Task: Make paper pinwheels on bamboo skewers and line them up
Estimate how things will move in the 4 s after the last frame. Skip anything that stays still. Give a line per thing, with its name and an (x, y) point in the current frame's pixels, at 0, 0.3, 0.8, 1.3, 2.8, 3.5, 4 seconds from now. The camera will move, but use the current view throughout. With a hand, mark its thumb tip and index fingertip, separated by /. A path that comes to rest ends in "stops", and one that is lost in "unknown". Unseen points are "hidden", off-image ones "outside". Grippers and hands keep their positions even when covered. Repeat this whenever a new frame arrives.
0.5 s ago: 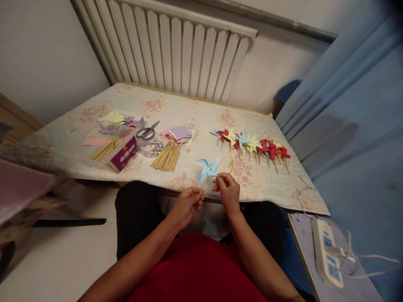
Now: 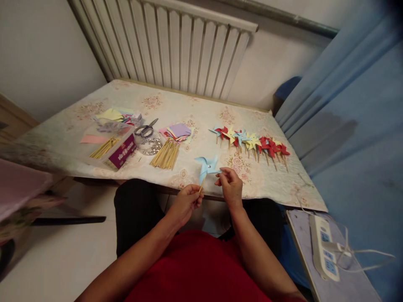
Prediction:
light blue paper pinwheel: (208, 167) (207, 165) (206, 167) (202, 167) (201, 167) (201, 163) (223, 158)
left hand: (203, 193)/(201, 191) (203, 191)/(198, 190) (201, 192)/(196, 193) (200, 180)/(195, 184) (202, 183)/(197, 187) (202, 177)/(198, 183) (195, 170)/(194, 173)
right hand: (222, 174)/(221, 171) (206, 185)/(205, 187) (202, 188)/(201, 191) (200, 187)/(199, 191) (200, 190)/(199, 192) (200, 193)/(200, 192) (221, 181)/(221, 183)

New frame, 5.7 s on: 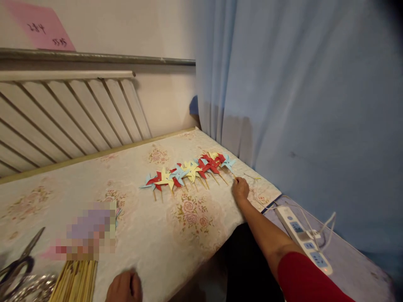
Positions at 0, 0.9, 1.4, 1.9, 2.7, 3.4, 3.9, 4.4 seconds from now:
light blue paper pinwheel: (228, 164) (224, 163) (215, 167) (214, 168) (237, 168) (198, 198) (200, 209) (199, 210)
red paper pinwheel: (213, 164) (213, 164) hidden hidden (222, 163) (187, 205) stops
right hand: (237, 180)/(235, 180) (231, 180)/(229, 180) (227, 180)/(227, 182) (227, 180)/(227, 182) (237, 183)/(236, 184) (213, 215)/(213, 217) (222, 215)/(219, 214) (210, 191)/(211, 192)

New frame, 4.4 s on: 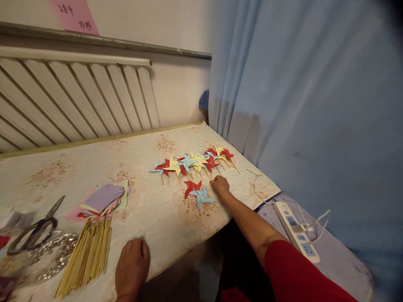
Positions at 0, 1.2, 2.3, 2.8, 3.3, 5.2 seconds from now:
light blue paper pinwheel: (201, 197) (201, 197) (201, 197) (202, 195) (203, 191) (217, 153)
right hand: (213, 181)/(214, 182) (216, 174)/(217, 174) (226, 204)/(225, 205) (226, 202)/(224, 205) (226, 202)/(225, 204) (225, 170)/(225, 170)

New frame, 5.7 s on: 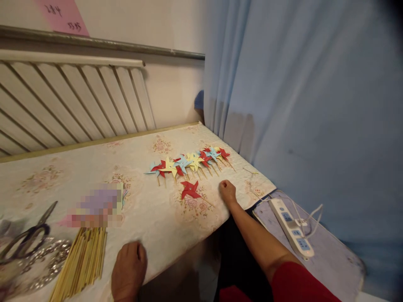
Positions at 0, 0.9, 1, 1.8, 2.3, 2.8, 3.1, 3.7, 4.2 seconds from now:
red paper pinwheel: (190, 190) (190, 190) (190, 190) (190, 191) (192, 174) (191, 164) (192, 165) stops
right hand: (223, 184)/(220, 185) (216, 200)/(216, 202) (215, 202)/(216, 204) (213, 206)/(213, 208) (209, 198)/(209, 201) (201, 187)/(201, 189) (201, 187)/(201, 188) (200, 187)/(200, 188) (204, 187)/(204, 187)

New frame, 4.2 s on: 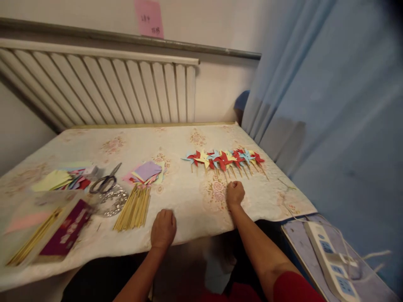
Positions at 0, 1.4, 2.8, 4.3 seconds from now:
right hand: (233, 183)/(233, 184) (230, 196)/(228, 194) (229, 197)/(228, 195) (224, 196)/(226, 196)

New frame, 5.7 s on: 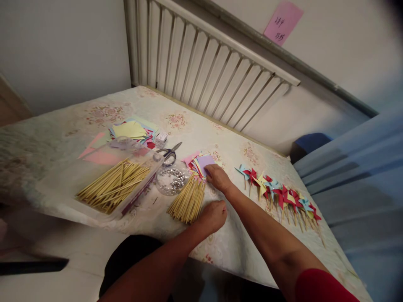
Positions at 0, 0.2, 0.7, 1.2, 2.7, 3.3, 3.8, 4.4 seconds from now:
purple paper square: (206, 163) (206, 163) (207, 163) (222, 159) (229, 196) (228, 197) (235, 192) (237, 190)
left hand: (223, 210)/(224, 214) (222, 209)/(224, 214) (222, 208)/(223, 212) (220, 203)/(221, 207) (225, 192)/(224, 190) (226, 191)/(224, 189) (226, 194)/(221, 186) (230, 200)/(230, 198)
right hand: (209, 175)/(204, 170) (209, 174)/(204, 170) (216, 164)/(213, 165) (232, 159)/(230, 160) (237, 193)/(234, 192) (230, 199)/(229, 195) (236, 193)/(237, 190) (236, 194)/(237, 190)

